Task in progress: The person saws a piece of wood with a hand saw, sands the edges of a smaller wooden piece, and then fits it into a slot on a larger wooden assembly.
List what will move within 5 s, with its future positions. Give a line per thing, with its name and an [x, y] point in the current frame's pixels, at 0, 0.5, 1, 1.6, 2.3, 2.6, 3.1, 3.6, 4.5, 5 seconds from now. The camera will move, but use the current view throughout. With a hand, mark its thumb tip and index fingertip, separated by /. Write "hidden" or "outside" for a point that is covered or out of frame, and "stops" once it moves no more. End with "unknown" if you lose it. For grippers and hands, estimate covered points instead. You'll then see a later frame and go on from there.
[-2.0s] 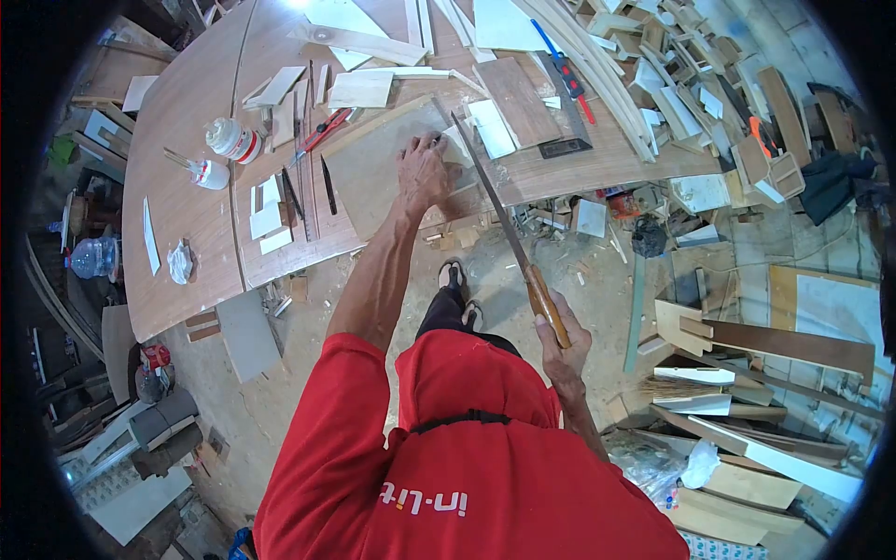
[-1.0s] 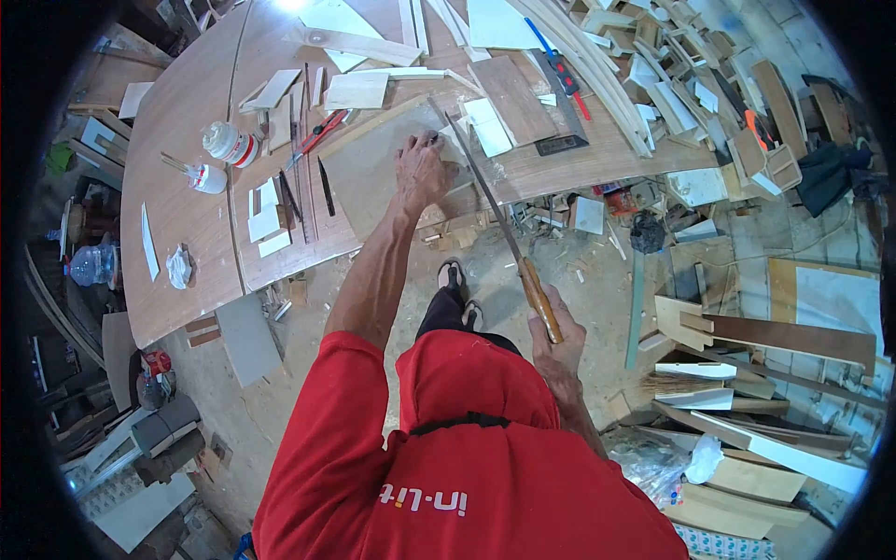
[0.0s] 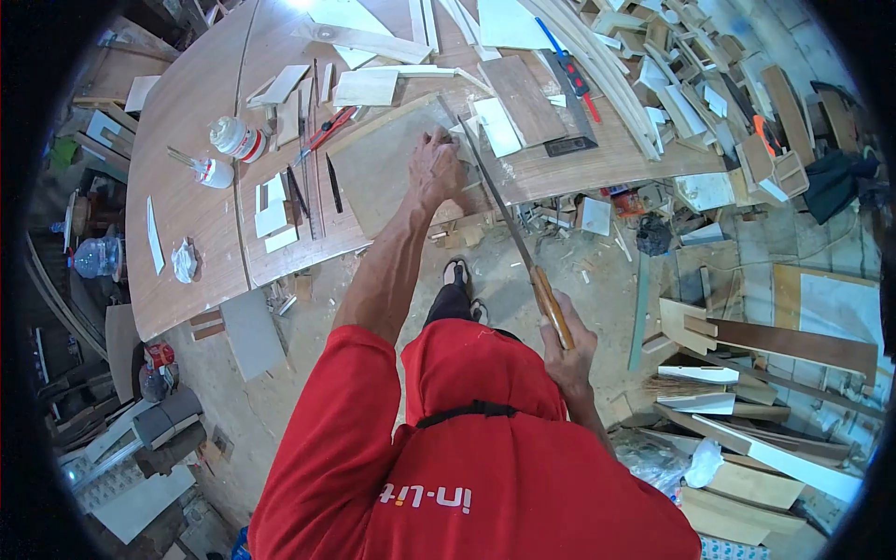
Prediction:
hand saw with wooden handle: [519, 241] [511, 222] [519, 229] [524, 246] [528, 250] [523, 246] [515, 227] [529, 257] [526, 254] [522, 255]
right hand: [547, 320]/[554, 289] [541, 303]/[547, 275] [542, 307]/[551, 278] [551, 327]/[559, 299] [553, 329]/[563, 300] [551, 325]/[559, 297] [547, 317]/[553, 289] [557, 331]/[564, 300] [551, 333]/[559, 305] [548, 341]/[556, 316]

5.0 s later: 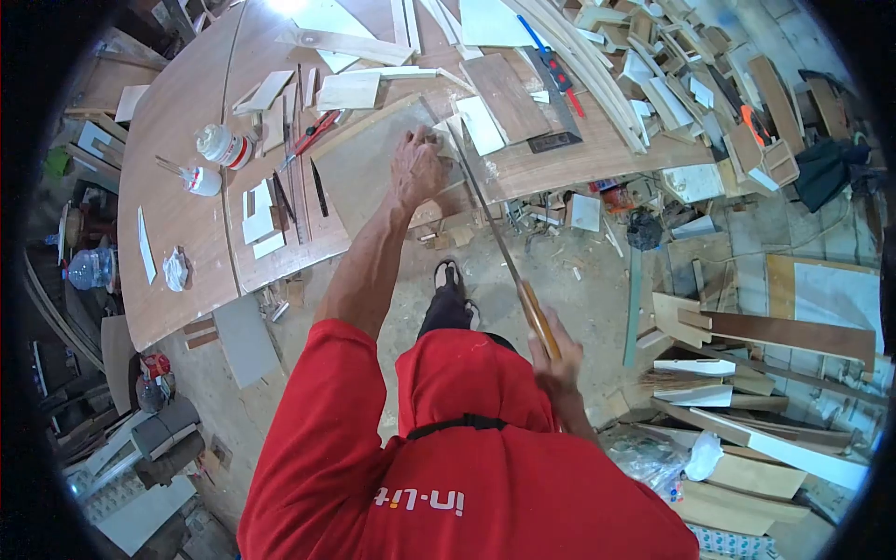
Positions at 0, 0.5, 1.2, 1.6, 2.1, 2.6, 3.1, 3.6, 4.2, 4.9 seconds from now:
hand saw with wooden handle: [505, 252] [512, 257] [505, 192] [503, 150] [475, 96] [465, 100] [455, 109] stops
small white-faced plywood piece: [444, 136] [444, 135] [431, 130] [413, 116] [396, 112] [414, 117] [487, 140] [460, 125] [424, 113] [434, 106]
rectangular sanding board: [507, 98] [507, 98] [507, 98] [507, 98] [507, 98] [507, 98] [507, 98] [502, 94] [502, 90] [457, 81]
left hand: [447, 164]/[441, 145] [445, 164]/[439, 145] [436, 152]/[416, 121] [411, 135]/[417, 118] [385, 111]/[391, 100] [403, 119]/[407, 110] [477, 149]/[464, 123] [450, 123]/[455, 119] [415, 109]/[415, 102] [426, 103]/[432, 95]
right hand: [535, 338]/[543, 312] [541, 336]/[548, 309] [528, 269]/[538, 240] [526, 229]/[534, 202] [486, 162]/[492, 129] [459, 161]/[468, 137] [503, 131]/[492, 133] [509, 131]/[520, 102] [503, 112]/[523, 85] [465, 104]/[474, 86]

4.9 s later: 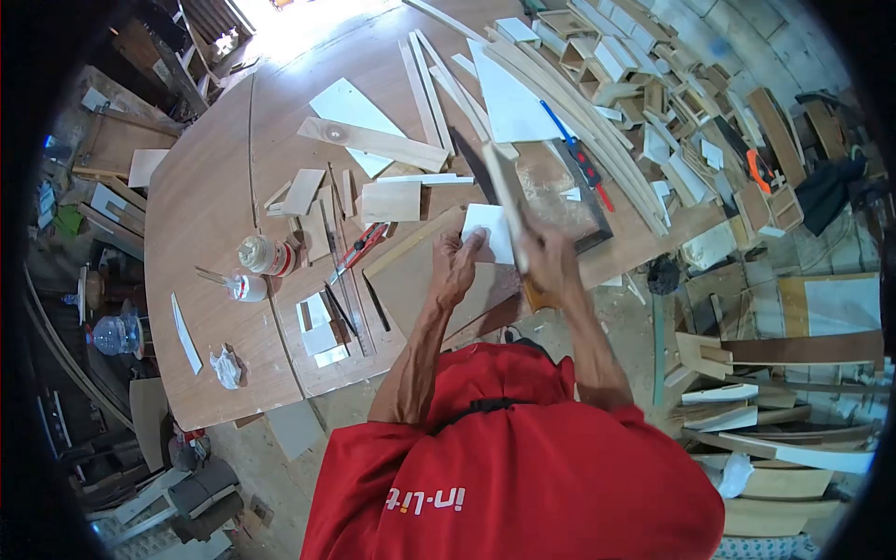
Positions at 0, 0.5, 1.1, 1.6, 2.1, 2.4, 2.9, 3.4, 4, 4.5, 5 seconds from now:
small white-faced plywood piece: [487, 234] [430, 235] [409, 256] [392, 266] [408, 269] [423, 272] [438, 270] [422, 272] [417, 268] [390, 242] [408, 255]
rectangular sanding board: [505, 206] [469, 227] [460, 252] [429, 263] [446, 260] [470, 253] [461, 272] [449, 287] [457, 275] [461, 296] [469, 271]
left hand: [481, 232]/[483, 220] [423, 232]/[427, 220] [403, 264]/[399, 251] [405, 271]/[408, 252] [399, 283]/[380, 242] [408, 276]/[392, 245] [445, 303]/[436, 263] [418, 273]/[418, 258] [418, 266]/[423, 261] [386, 238]/[392, 234] [408, 260]/[397, 245]
right hand: [522, 240]/[524, 213] [481, 267]/[488, 235] [470, 293]/[469, 259] [428, 324]/[436, 274] [444, 320]/[453, 277] [473, 292]/[485, 257] [490, 299]/[458, 281] [463, 330]/[462, 295] [484, 303]/[452, 294] [496, 332]/[463, 319] [481, 305]/[470, 285]

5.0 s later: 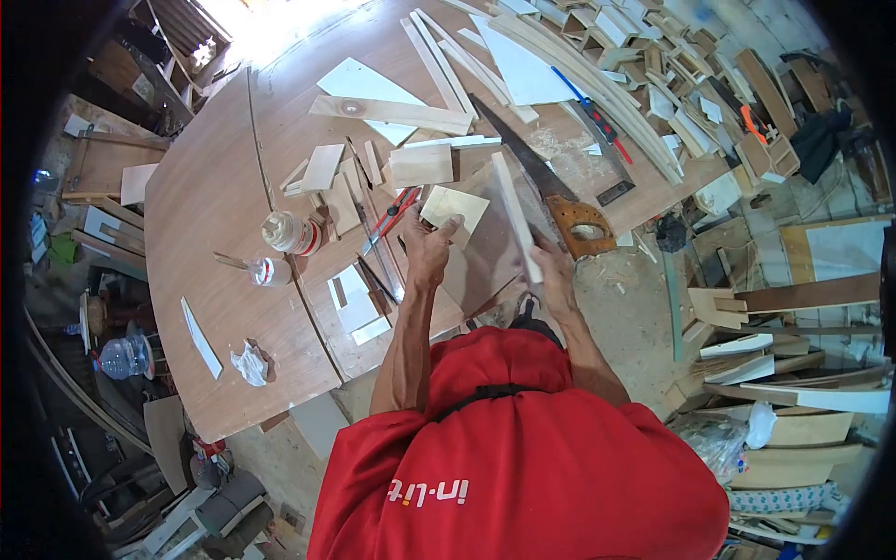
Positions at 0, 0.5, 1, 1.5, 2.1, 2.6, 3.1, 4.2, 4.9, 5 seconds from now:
small white-faced plywood piece: [454, 210] [448, 229] [461, 237] [446, 240] [443, 251] [448, 253] [464, 252] [467, 241] [455, 251] [456, 251]
rectangular sanding board: [518, 218] [503, 201] stops
white slotted wooden assembly: [356, 301] [356, 301] [356, 301] [356, 301] [350, 294] [355, 298] [352, 306] [441, 274] stops
left hand: [455, 214]/[441, 201] [422, 225]/[433, 219] [446, 240]/[450, 227] [431, 253]/[432, 236] [370, 307]/[322, 308] [390, 318]/[329, 331] [383, 333]/[326, 342] [443, 310]/[406, 270] stops
right hand: [538, 247]/[520, 233] [493, 245]/[513, 215] [481, 231]/[480, 220] [463, 252]/[461, 256] [460, 259]/[459, 255] [467, 261]/[465, 255] [483, 258]/[481, 256] [476, 248]/[483, 219] [477, 245]/[478, 227] [477, 242]/[477, 229]

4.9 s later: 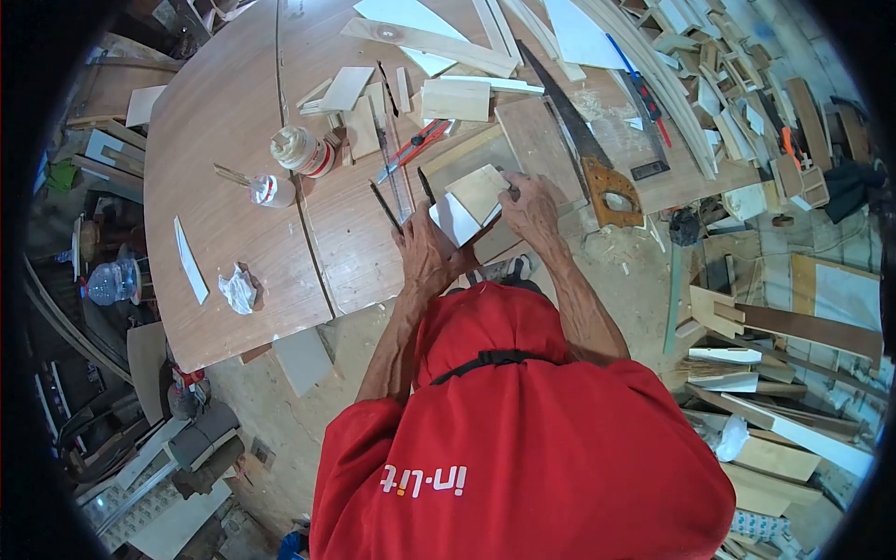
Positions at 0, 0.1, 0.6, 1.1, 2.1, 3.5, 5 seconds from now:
small white-faced plywood piece: [479, 193] [479, 193] [496, 168] [507, 163] [481, 197] stops
left hand: [455, 254]/[425, 202] [455, 254]/[426, 202] [454, 252]/[425, 204] [455, 249]/[425, 202] [458, 251]/[424, 204] [468, 252]/[425, 198] [490, 231]/[443, 172]
right hand: [504, 191]/[507, 172] [504, 188]/[506, 174] [524, 170]/[519, 162] [534, 166]/[528, 163] [497, 172]/[498, 167] [507, 180]/[504, 165] [511, 178]/[505, 165]

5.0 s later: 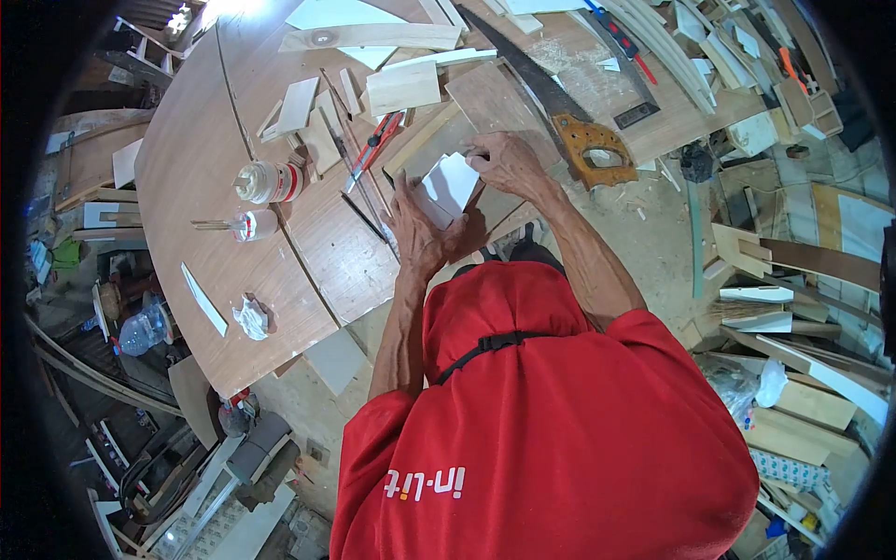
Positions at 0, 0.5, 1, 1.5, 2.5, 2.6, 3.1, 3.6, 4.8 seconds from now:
left hand: [464, 219]/[399, 172] [463, 221]/[404, 174] [454, 235]/[397, 188] [452, 232]/[394, 188] [447, 230]/[394, 187] [449, 230]/[395, 187] [430, 219]/[375, 197] [427, 200]/[374, 194] [444, 204]/[409, 194]
right hand: [474, 159]/[467, 145] [473, 161]/[467, 146] [474, 159]/[466, 147] [473, 161]/[466, 147] [468, 165]/[467, 153] [467, 167]/[468, 153] [466, 169]/[464, 152] [467, 169]/[464, 156] [479, 180]/[469, 157]

